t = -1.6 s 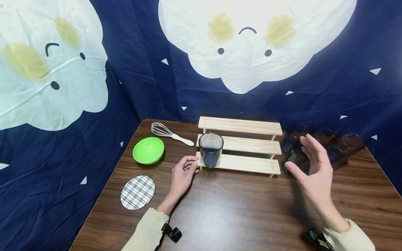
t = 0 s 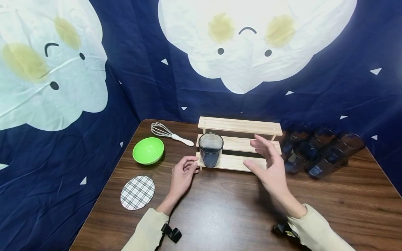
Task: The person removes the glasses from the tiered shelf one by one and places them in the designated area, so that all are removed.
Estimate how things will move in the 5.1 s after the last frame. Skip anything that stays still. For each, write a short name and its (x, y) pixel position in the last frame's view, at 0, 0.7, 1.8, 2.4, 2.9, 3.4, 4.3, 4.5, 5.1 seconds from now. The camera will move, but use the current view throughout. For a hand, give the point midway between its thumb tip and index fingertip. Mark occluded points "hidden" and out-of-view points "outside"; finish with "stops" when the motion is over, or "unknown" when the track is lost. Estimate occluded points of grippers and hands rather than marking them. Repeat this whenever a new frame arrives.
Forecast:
dark translucent drinking glass: (211, 150) (211, 150) (211, 150) (211, 149) (211, 149) (211, 149) (224, 152) (230, 153) (247, 156)
right hand: (247, 148) (228, 147) (210, 143) (206, 142) (203, 144) (203, 145) (216, 147) (222, 147) (241, 149)

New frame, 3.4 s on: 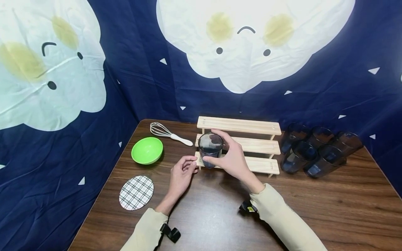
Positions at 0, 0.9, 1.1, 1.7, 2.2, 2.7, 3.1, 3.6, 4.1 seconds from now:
dark translucent drinking glass: (210, 149) (223, 152) (229, 153) (246, 156) (258, 161) (276, 162) (289, 165) (304, 169) (324, 177)
right hand: (201, 144) (215, 147) (221, 147) (240, 149) (252, 155) (271, 156) (285, 160) (303, 163) (323, 169)

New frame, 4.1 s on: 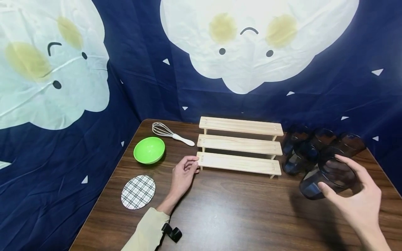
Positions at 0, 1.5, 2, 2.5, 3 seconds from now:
dark translucent drinking glass: (327, 178) (364, 181) (361, 176) (358, 173) (357, 169)
right hand: (326, 171) (367, 173) (363, 169) (360, 164) (359, 161)

